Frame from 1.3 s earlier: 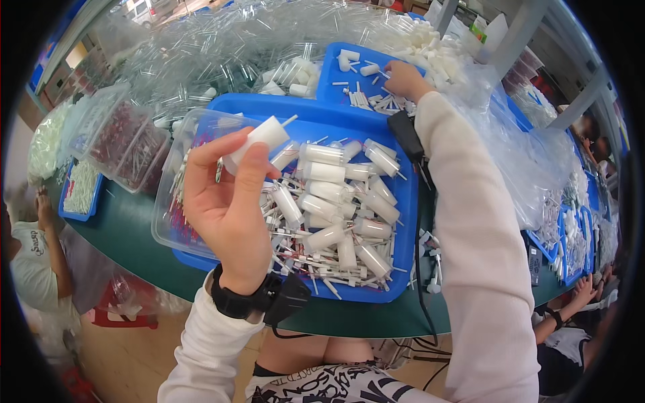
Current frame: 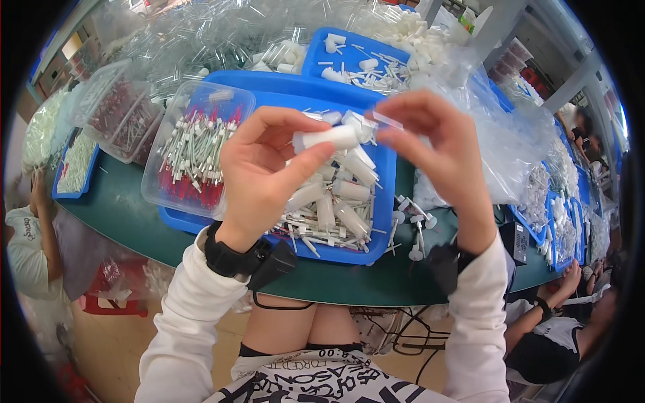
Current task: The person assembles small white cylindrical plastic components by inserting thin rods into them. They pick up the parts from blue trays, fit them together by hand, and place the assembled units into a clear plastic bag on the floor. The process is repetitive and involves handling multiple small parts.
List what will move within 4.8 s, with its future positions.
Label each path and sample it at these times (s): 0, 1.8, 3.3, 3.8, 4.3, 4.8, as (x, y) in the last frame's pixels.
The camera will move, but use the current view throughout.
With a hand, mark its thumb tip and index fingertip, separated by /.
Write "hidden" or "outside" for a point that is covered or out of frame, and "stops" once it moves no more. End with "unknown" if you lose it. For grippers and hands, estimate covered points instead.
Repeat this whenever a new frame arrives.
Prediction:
white plastic cylinder with rod: (328, 140) (353, 177) (384, 179) (387, 177) (386, 192) (391, 184)
clear tube sleeve: (387, 121) (404, 184) (392, 181) (393, 178) (390, 193) (396, 185)
left hand: (326, 150)/(314, 121) (359, 188)/(365, 169) (347, 190)/(360, 164) (354, 186)/(356, 144) (353, 199)/(360, 181) (356, 200)/(362, 171)
right hand: (385, 133)/(388, 108) (380, 196)/(394, 162) (379, 191)/(383, 164) (384, 198)/(390, 164) (381, 208)/(389, 181) (397, 196)/(393, 165)

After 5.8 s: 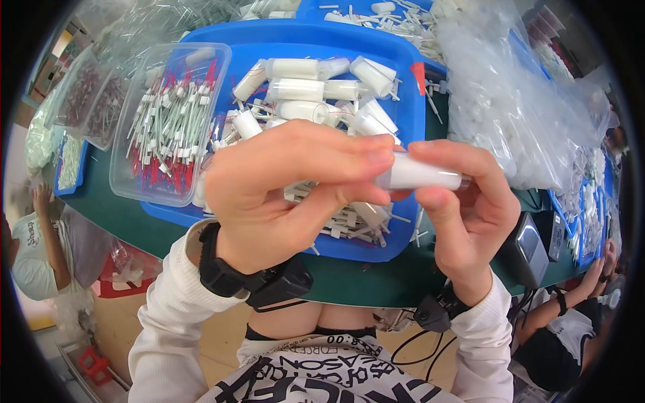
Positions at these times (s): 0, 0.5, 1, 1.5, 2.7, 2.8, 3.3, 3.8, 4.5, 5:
white plastic cylinder with rod: (418, 172) (412, 157) (426, 156) (406, 155) (460, 168) (458, 169) (451, 168) (427, 178) (414, 155) (429, 159)
clear tube sleeve: (427, 174) (419, 160) (431, 158) (413, 159) (458, 172) (456, 173) (449, 172) (426, 183) (417, 161) (433, 164)
left hand: (361, 196)/(375, 166) (364, 175)/(370, 128) (373, 175)/(396, 133) (365, 163)/(369, 93) (363, 139)/(379, 115) (364, 141)/(380, 116) (363, 143)/(375, 115) (359, 142)/(373, 115) (371, 164)/(375, 115) (380, 195)/(383, 120)
right hand: (422, 196)/(425, 147) (410, 184)/(427, 148) (415, 175)/(433, 135) (402, 171)/(406, 129) (479, 123)/(457, 168) (476, 123)/(457, 168) (479, 123)/(442, 168) (464, 120)/(416, 183) (425, 174)/(393, 146) (424, 170)/(421, 163)

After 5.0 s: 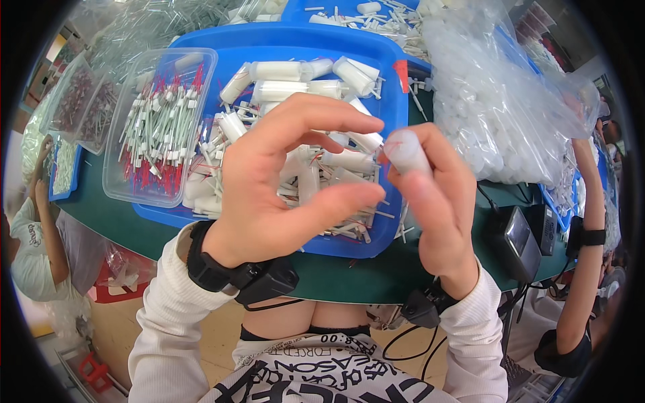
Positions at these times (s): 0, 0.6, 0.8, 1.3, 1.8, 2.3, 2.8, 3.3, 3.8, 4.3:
white plastic cylinder with rod: (407, 154) (451, 124) (442, 167) (408, 80) hidden hidden hidden hidden hidden hidden
clear tube sleeve: (411, 159) (449, 128) (439, 172) (410, 83) hidden hidden hidden hidden hidden hidden
clear plastic bag of assembled units: hidden hidden hidden (207, 267) hidden hidden hidden hidden (245, 256) (239, 248)
left hand: (358, 190)/(360, 117) (222, 100)/(203, 50) (245, 201)/(253, 145) (217, 309)/(220, 296) (241, 227)/(233, 227) (240, 215)/(234, 215) (239, 220)/(235, 218) (240, 227)/(239, 223) (256, 272)/(257, 265) (250, 290)/(250, 284)
right hand: (402, 165)/(400, 158) (484, 102)/(435, 108) (492, 134)/(432, 137) (384, 96)/(398, 79) (470, 124)/(465, 105) (525, 229)/(524, 223) (470, 300)/(472, 286) (472, 292)/(475, 280) (260, 363)/(251, 354) (241, 278)/(239, 270)

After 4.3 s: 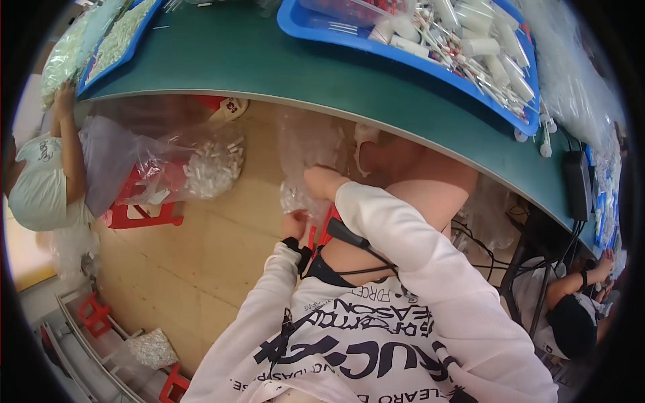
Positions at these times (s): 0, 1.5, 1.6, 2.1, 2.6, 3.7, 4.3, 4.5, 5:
clear plastic bag of assembled units: (307, 161) (280, 174) (282, 173) (296, 171) (304, 169) (301, 168) (310, 169) (309, 173) (301, 176)
handful of assembled white cylinders: hidden hidden hidden hidden hidden outside hidden (596, 86) (310, 164)
left hand: (303, 214)/(303, 209) (211, 167)/(220, 184) (215, 165)/(225, 182) (221, 160)/(235, 177) (229, 156)/(242, 173) (225, 154)/(237, 171) (232, 154)/(243, 171) (234, 154)/(245, 172) (241, 153)/(251, 164)
right hand: (314, 190)/(311, 181) (345, 171)/(336, 164) (354, 185)/(348, 179) (475, 176)/(484, 151) (479, 54)/outside (516, 9)/outside unknown

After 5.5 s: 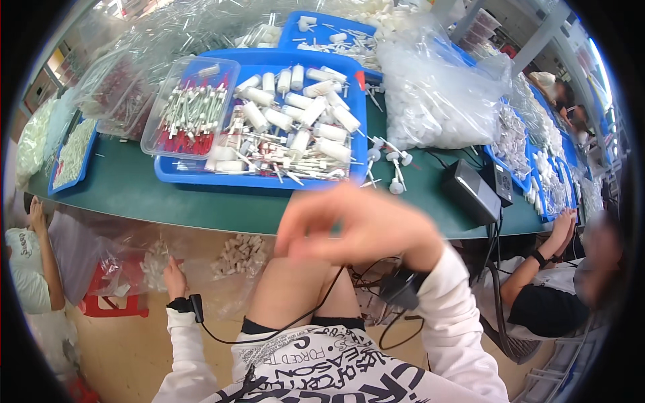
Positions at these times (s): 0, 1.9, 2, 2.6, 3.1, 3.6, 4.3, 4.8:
clear plastic bag of assembled units: (232, 262) (232, 261) (232, 260) (234, 260) (234, 261) (234, 259) (231, 261) (212, 276)
handful of assembled white cylinders: hidden hidden hidden (336, 104) (327, 82) (318, 84) (371, 32) (206, 278)
left hand: (171, 256)/(182, 261) (176, 259)/(188, 265) (176, 259)/(188, 264) (177, 260)/(188, 266) (177, 262)/(188, 267) (177, 262)/(188, 267) (183, 269)/(182, 271) (193, 268)/(193, 268)
right hand: (303, 249)/(294, 238) (306, 186)/(290, 173) (325, 135)/(315, 127) (333, 104)/(349, 106) (327, 94)/(342, 85) (316, 86)/(319, 69) (391, 3)/(370, 17) (211, 251)/(188, 269)

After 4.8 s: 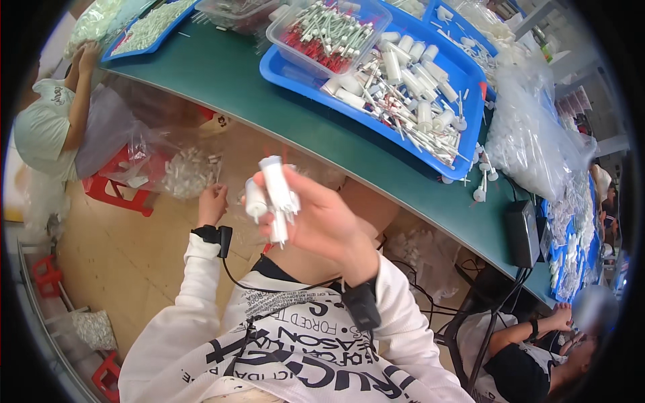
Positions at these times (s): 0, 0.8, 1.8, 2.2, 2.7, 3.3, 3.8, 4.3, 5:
clear plastic bag of assembled units: (242, 201) (275, 189) (272, 190) (269, 190) (270, 190) (263, 194) (274, 195) (273, 192) (241, 208)
handful of assembled white cylinders: hidden hidden (414, 67) (439, 44) (484, 97) (279, 175) hidden hidden hidden
handful of assembled white cylinders: hidden hidden hidden hidden hidden hidden hidden (418, 112) (321, 174)
right hand: (293, 170)/(257, 179) (416, 67)/(434, 41) (418, 84)/(413, 62) (436, 56)/(436, 38) (510, 90)/(469, 55) (269, 188)/(271, 176) (330, 255)/(313, 241) (444, 123)/(418, 102) (316, 200)/(324, 157)

